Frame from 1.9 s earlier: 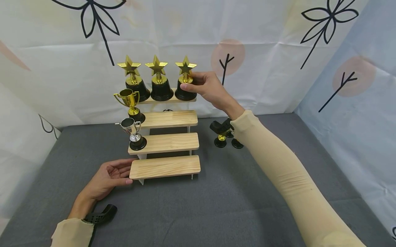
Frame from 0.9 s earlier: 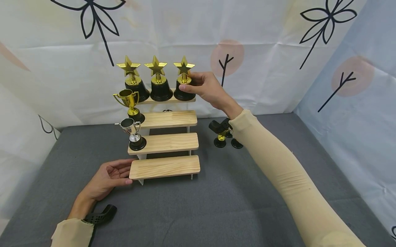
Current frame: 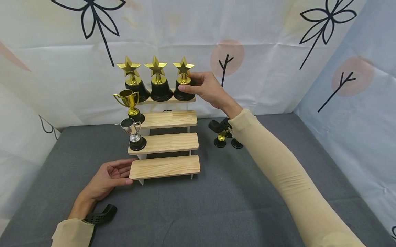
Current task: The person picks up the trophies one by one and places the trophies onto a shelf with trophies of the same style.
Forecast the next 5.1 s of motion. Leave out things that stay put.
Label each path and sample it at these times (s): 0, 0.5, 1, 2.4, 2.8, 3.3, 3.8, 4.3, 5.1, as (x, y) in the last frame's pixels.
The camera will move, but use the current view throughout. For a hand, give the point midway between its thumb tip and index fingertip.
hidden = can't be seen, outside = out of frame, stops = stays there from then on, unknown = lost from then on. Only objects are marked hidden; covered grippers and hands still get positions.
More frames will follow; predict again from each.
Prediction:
right hand: (178, 82) (179, 83) (186, 80) (221, 111) (229, 120) (235, 121) (248, 116) (246, 124) (239, 137)

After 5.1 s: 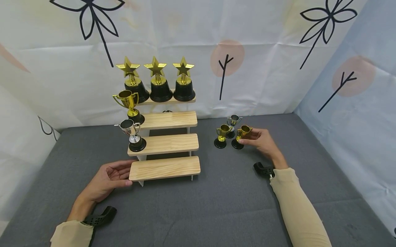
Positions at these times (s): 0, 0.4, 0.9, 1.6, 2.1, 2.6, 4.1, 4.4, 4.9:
small gold cup trophy: (241, 137) (240, 137) (240, 137) (240, 137) (241, 137) (241, 136) (248, 123) (246, 122) (239, 125)
right hand: (239, 137) (239, 138) (238, 139) (237, 140) (237, 140) (237, 139) (243, 125) (241, 126) (233, 129)

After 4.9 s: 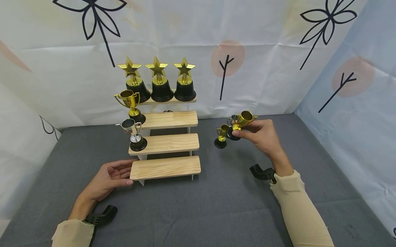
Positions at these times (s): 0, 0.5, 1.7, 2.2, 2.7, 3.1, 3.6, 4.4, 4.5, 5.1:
small gold cup trophy: (239, 125) (237, 125) (212, 103) (198, 95) (183, 92) (175, 93) (168, 97) (164, 103) stops
right hand: (234, 129) (231, 129) (205, 108) (190, 102) (178, 97) (170, 100) (162, 103) (158, 109) stops

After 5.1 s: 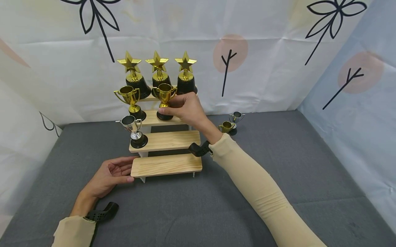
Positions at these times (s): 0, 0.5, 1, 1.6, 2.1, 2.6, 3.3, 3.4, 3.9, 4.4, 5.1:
right hand: (159, 107) (158, 109) (158, 109) (158, 109) (158, 109) (158, 109) (160, 109) (161, 109) (166, 109) (175, 110) (193, 116)

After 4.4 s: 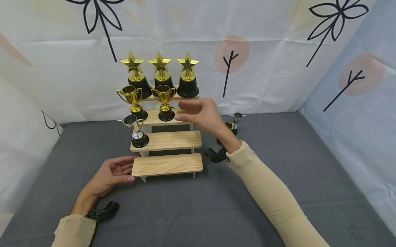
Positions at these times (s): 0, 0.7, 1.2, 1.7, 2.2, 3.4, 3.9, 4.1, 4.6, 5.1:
right hand: (176, 110) (195, 116) (213, 123) (222, 123) (233, 118) (230, 123) (226, 127) (225, 129) (225, 128) (222, 133)

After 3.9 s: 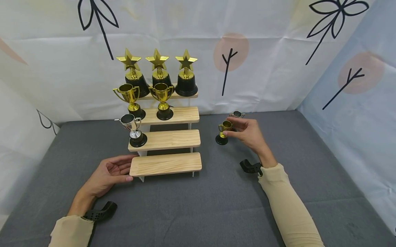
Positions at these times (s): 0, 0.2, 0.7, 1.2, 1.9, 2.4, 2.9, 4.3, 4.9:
right hand: (225, 126) (224, 128) (224, 127) (222, 132) (220, 136) (220, 137) (220, 137) (218, 133) (217, 130)

